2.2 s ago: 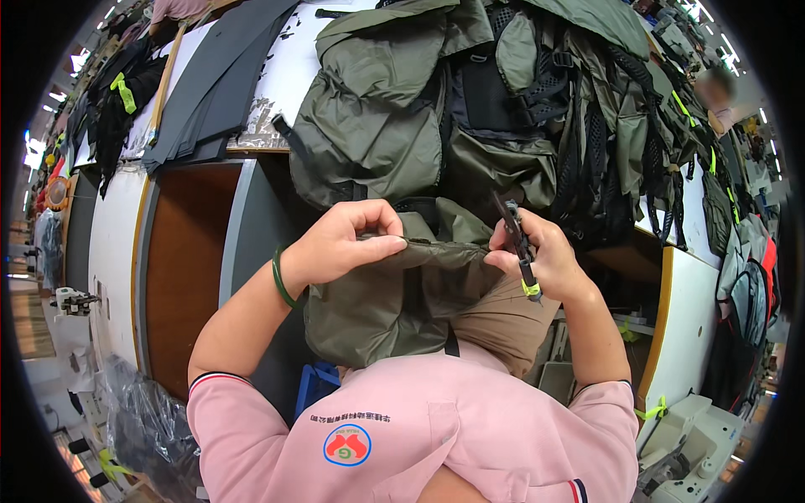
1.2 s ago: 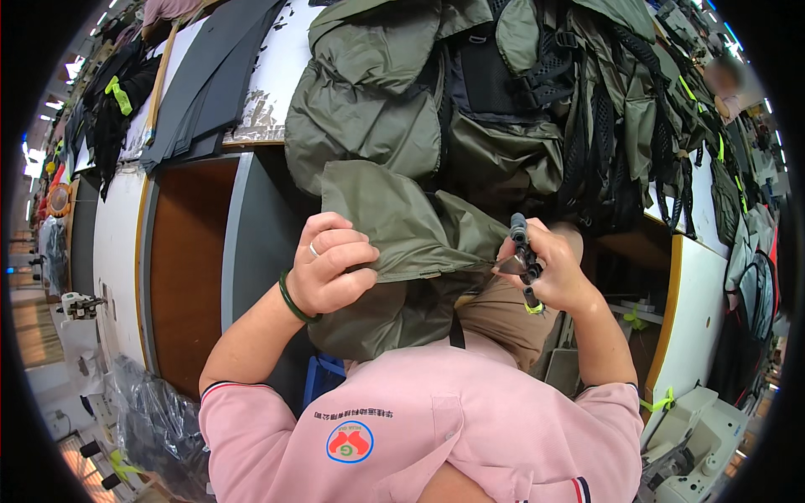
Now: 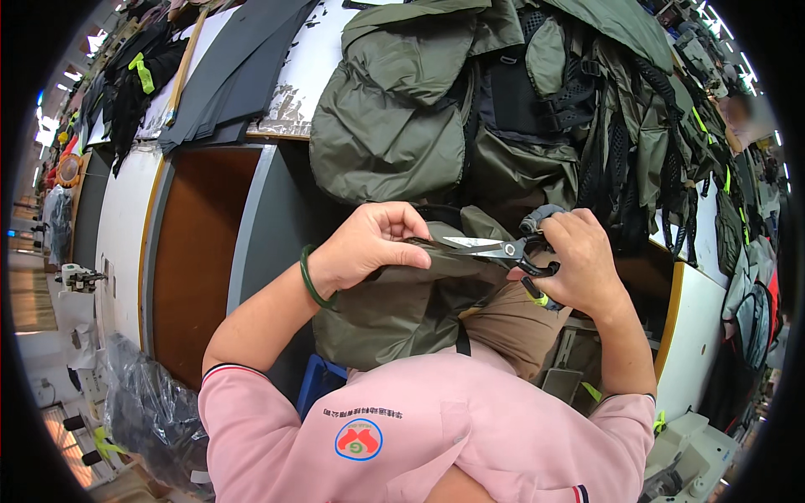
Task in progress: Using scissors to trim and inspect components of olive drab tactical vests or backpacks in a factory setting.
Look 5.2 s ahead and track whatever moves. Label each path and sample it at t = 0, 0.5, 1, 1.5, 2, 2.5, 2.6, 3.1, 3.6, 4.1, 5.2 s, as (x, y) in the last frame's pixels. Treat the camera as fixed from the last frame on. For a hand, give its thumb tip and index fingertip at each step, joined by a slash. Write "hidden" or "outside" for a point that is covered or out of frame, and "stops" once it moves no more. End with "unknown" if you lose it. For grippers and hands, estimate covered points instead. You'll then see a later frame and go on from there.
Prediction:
black-handled scissors with neon-tagged tool: (513, 251) (519, 264) (521, 262) (507, 241) (522, 253) (513, 252) (509, 250) (502, 272) (499, 283) (511, 282) (529, 245)
olive backpack panel: (400, 292) (411, 287) (414, 290) (401, 295) (407, 294) (412, 292) (412, 294) (429, 278) (429, 278) (438, 278) hidden
left hand: (430, 260)/(425, 242) (439, 276)/(420, 265) (443, 283)/(429, 265) (437, 269)/(452, 256) (438, 265)/(456, 252) (432, 274)/(447, 257) (443, 291)/(453, 265) (430, 283)/(440, 272) (416, 280)/(427, 280) (419, 284)/(426, 287) (298, 426)/(301, 421)
right hand: (516, 277)/(548, 239) (524, 293)/(555, 259) (519, 289)/(550, 262) (496, 266)/(514, 258) (545, 249)/(560, 241) (490, 280)/(500, 274) (485, 278)/(495, 275) (486, 289)/(507, 275) (482, 307)/(507, 290) (528, 288)/(547, 273) (514, 271)/(543, 256)

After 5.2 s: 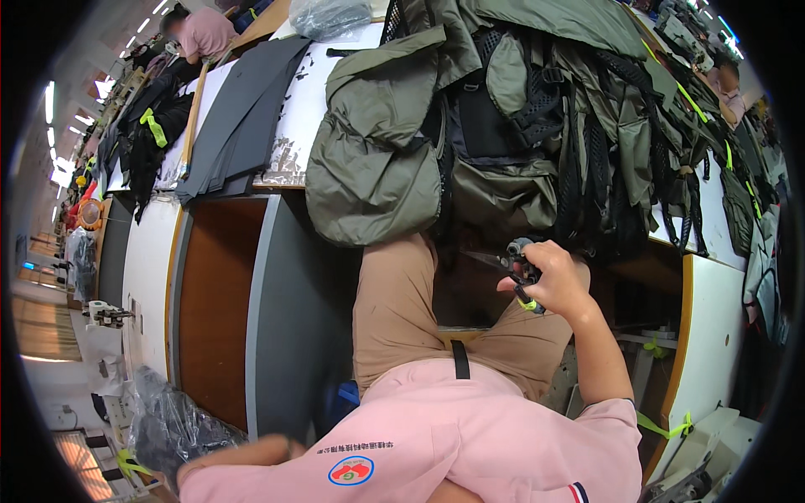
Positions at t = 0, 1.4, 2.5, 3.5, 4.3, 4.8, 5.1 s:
black-handled scissors with neon-tagged tool: (513, 264) (469, 241) (492, 278) (511, 234) (524, 284) (522, 290) (526, 284)
olive backpack panel: (376, 148) (421, 253) (410, 263) (415, 299) stops
left hand: (314, 449)/(318, 446) (421, 288)/(425, 273) (417, 235)/(418, 226) (446, 302)/(454, 285) (443, 311)/(462, 288) (439, 314)/(457, 293) (441, 315)/(459, 294)
right hand: (502, 291)/(529, 273) (443, 258)/(458, 251) (461, 304)/(474, 293) (472, 276)/(485, 264) (536, 303)/(564, 277) (531, 310)/(556, 284) (528, 308)/(554, 286)

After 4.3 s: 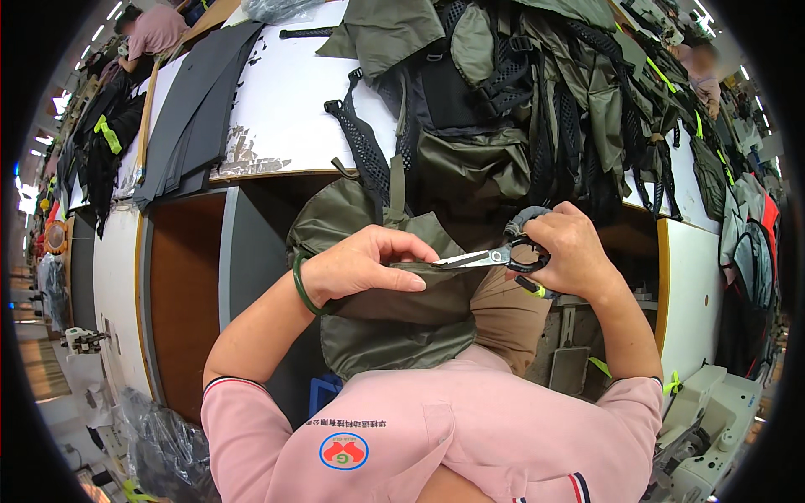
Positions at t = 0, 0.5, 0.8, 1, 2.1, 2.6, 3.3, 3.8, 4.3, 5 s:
black-handled scissors with neon-tagged tool: (502, 257) (500, 263) (505, 256) (488, 253) (498, 251) (492, 251) (489, 265) (486, 261) (474, 267) (506, 265)
olive backpack panel: (392, 283) (390, 286) (390, 288) (391, 289) (394, 289) (393, 288) (394, 291) (394, 285) (381, 278) (404, 261)
left hand: (422, 292)/(439, 266) (417, 296)/(434, 272) (420, 297)/(436, 273) (442, 298)/(440, 276) (410, 295)/(417, 271) (413, 295)/(419, 273) (420, 301)/(425, 283) (420, 298)/(425, 282) (409, 283)/(406, 277) (365, 269)/(368, 283)
right hand: (516, 275)/(544, 247) (511, 283)/(536, 254) (509, 281)/(534, 256) (468, 288)/(486, 264) (515, 239)/(534, 230) (508, 240)/(525, 230) (509, 287)/(529, 256) (511, 276)/(530, 254) (460, 292)/(473, 273) (447, 260)/(469, 250)

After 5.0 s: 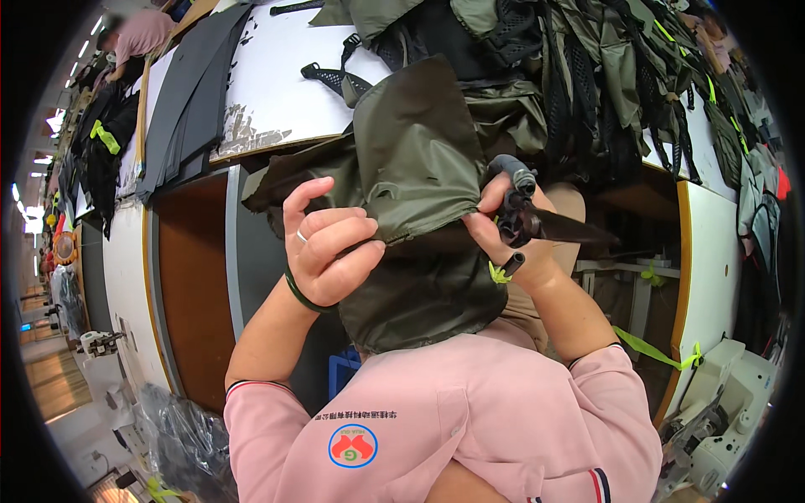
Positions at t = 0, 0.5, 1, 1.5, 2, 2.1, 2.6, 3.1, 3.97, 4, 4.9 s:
black-handled scissors with neon-tagged tool: (528, 220) (551, 213) (547, 217) (556, 222) (501, 218) (501, 224) (497, 233) (494, 231) (490, 235) (490, 235) (491, 228)
olive backpack panel: (415, 220) (401, 225) (396, 233) (406, 237) (401, 239) (400, 241) (402, 245) (402, 240) stops
left hand: (373, 232)/(376, 246) (361, 250)/(334, 236) (345, 230)/(350, 216) (363, 245)/(366, 240) (372, 262)/(380, 258) (373, 263)/(378, 258) (374, 269)/(384, 261) (376, 266)/(387, 263) (383, 258)/(393, 258) (383, 258)/(393, 259) (383, 252)/(390, 253)
right hand: (463, 217)/(487, 204) (471, 204)/(496, 195) (478, 211)/(501, 204) (503, 218)/(520, 211) (527, 205)/(535, 194) (528, 207)/(535, 195) (521, 224)/(528, 207) (521, 220)/(530, 208) (503, 246)/(531, 220) (501, 246)/(533, 222) (498, 253)/(528, 220)

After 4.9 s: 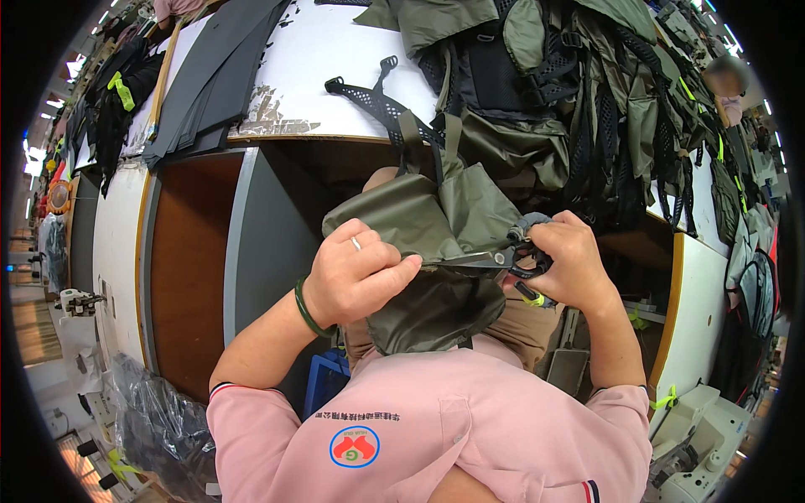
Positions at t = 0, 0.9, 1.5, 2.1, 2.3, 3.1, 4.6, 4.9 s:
black-handled scissors with neon-tagged tool: (506, 258) (502, 261) (433, 276) (512, 239) (512, 250) (514, 257) (500, 217) (481, 257)
olive backpack panel: (430, 254) (431, 254) (437, 263) (430, 270) (431, 275) (444, 265) (438, 272) (454, 281)
left hand: (404, 265)/(416, 268) (404, 267)/(418, 266) (411, 273)/(417, 267) (397, 264)/(413, 247) (402, 265)/(417, 248) (404, 272)/(396, 277) (404, 250)/(418, 254) (421, 293)/(425, 262)
right hand: (508, 281)/(541, 255) (507, 288)/(537, 248) (444, 281)/(459, 259) (484, 271)/(512, 249) (509, 284)/(538, 252) (526, 276)/(549, 243) (479, 269)/(489, 264) (458, 280)/(463, 271)

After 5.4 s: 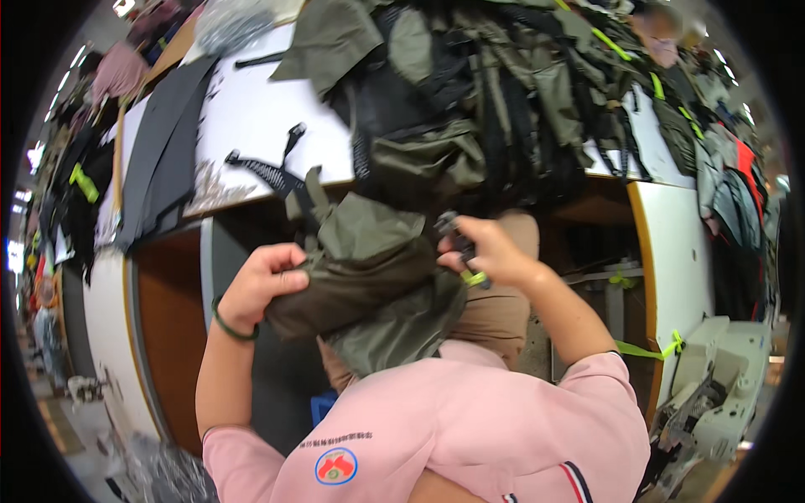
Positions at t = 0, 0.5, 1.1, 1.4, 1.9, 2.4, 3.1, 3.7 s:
black-handled scissors with neon-tagged tool: (455, 239) (417, 224) (403, 236) (384, 269) (411, 263) (415, 274) (450, 278) (396, 250)
olive backpack panel: (371, 279) (356, 294) (372, 310) (365, 340) hidden hidden hidden hidden
olive backpack fabric piece: (331, 40) (331, 40) (331, 40) (331, 40) (331, 40) (331, 40) (278, 50) (325, 248)
left hand: (308, 280)/(305, 275) (297, 292)/(297, 288) (335, 344)/(333, 265) (320, 404)/(328, 387) (312, 435)/(321, 427) (291, 283)/(288, 280) (221, 87)/(229, 81) (323, 344)/(320, 335)
right hand: (445, 262)/(451, 244) (409, 246)/(412, 229) (387, 276)/(395, 265) (371, 299)/(373, 289) (397, 291)/(403, 283) (400, 296)/(404, 293) (435, 296)/(438, 293) (372, 268)/(378, 263)

